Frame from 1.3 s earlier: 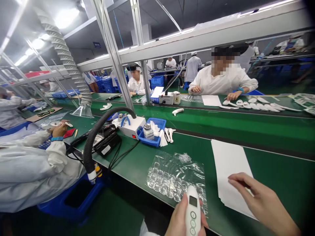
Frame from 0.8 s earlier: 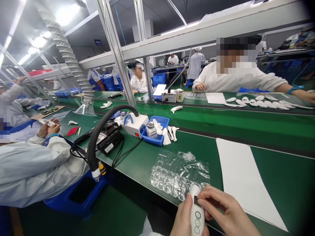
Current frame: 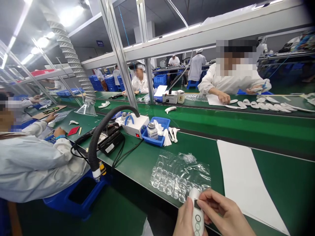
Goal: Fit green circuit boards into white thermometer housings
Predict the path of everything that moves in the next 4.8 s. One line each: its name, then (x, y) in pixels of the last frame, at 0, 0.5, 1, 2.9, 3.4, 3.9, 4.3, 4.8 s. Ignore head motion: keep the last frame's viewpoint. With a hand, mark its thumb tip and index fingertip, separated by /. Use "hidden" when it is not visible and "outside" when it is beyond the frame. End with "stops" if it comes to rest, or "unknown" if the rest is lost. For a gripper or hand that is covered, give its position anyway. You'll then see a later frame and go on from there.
assembled white ear thermometer: (197, 213) (222, 160) (237, 126) (205, 119) stops
thermometer body with green circuit board: (171, 134) (171, 134) (166, 132) hidden (158, 163) (145, 179) (132, 194) (136, 193)
white thermometer front cover: hidden hidden hidden (296, 129) (208, 147) (174, 166) (115, 200) (122, 196)

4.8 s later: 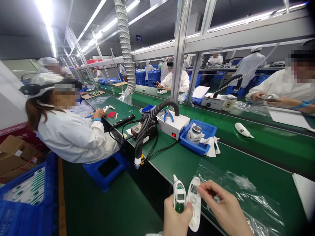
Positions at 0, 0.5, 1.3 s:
thermometer body with green circuit board: (180, 196) (181, 196) (125, 186)
white thermometer front cover: (194, 203) (196, 204) (133, 180)
left hand: (190, 203)/(189, 205) (192, 204)/(190, 206) (121, 177)/(131, 183)
right hand: (198, 188)/(202, 196) (199, 190)/(205, 196) (136, 170)/(134, 182)

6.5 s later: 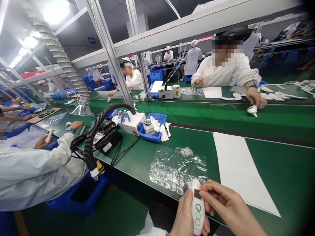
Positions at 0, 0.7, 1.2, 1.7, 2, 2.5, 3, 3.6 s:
thermometer body with green circuit board: (197, 206) (196, 201) (232, 113) (258, 101) (155, 116) stops
white thermometer front cover: (198, 208) (196, 202) (225, 128) hidden hidden hidden hidden hidden
thermometer body with green circuit board: (168, 128) (168, 128) (168, 125) (175, 125) (177, 128) (187, 135) (182, 144) (181, 149)
left hand: (189, 187)/(205, 205) (196, 193)/(201, 200) (174, 138)/(172, 129) (175, 133)/(178, 128) (178, 130)/(177, 128) (188, 140)/(187, 138) (184, 149)/(182, 148) (182, 157)/(181, 155)
right hand: (200, 190)/(201, 199) (202, 189)/(198, 186) (234, 129)/(234, 128) (244, 118)/(245, 118) (207, 124)/(206, 124) (192, 133)/(194, 137) (187, 141)/(187, 143) (190, 150)/(187, 154)

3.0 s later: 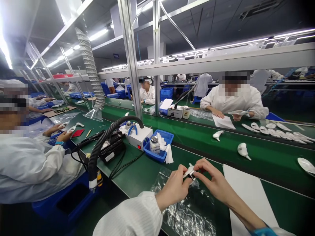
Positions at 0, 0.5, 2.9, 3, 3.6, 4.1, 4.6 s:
thermometer body with green circuit board: (189, 172) (187, 178) (142, 185) (141, 186) (137, 195) (130, 208) (163, 224)
white thermometer front cover: (307, 166) (307, 166) (150, 190) (149, 191) (143, 203) (138, 213) (174, 229)
left hand: (191, 178)/(189, 177) (188, 187)/(187, 184) (155, 191)/(155, 194) (154, 191)/(153, 195) (150, 202)/(146, 208) (144, 213)/(142, 220) (172, 227)/(175, 230)
right hand: (195, 170)/(195, 172) (197, 181)/(194, 186) (203, 234)/(203, 225) outside/(199, 222) unknown

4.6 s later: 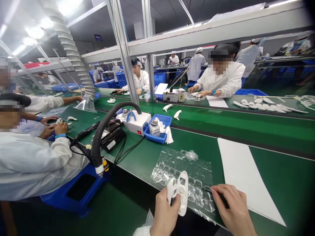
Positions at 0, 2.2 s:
thermometer body with green circuit board: (172, 191) (99, 197)
white thermometer front cover: (183, 193) (108, 190)
left hand: (179, 193)/(181, 194) (91, 189)/(104, 193)
right hand: (213, 193)/(214, 192) (107, 179)/(107, 197)

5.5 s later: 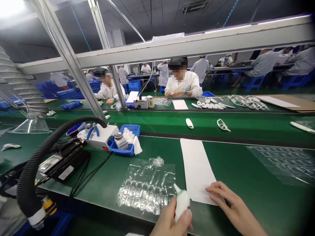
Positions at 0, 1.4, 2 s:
thermometer body with green circuit board: (182, 205) (185, 197) (180, 199)
white thermometer front cover: (185, 207) (186, 199) (182, 201)
left hand: (191, 206)/(192, 206) (175, 177)/(190, 189) (171, 179)/(188, 191)
right hand: (207, 200)/(204, 197) (189, 185)/(192, 196) (183, 184)/(183, 192)

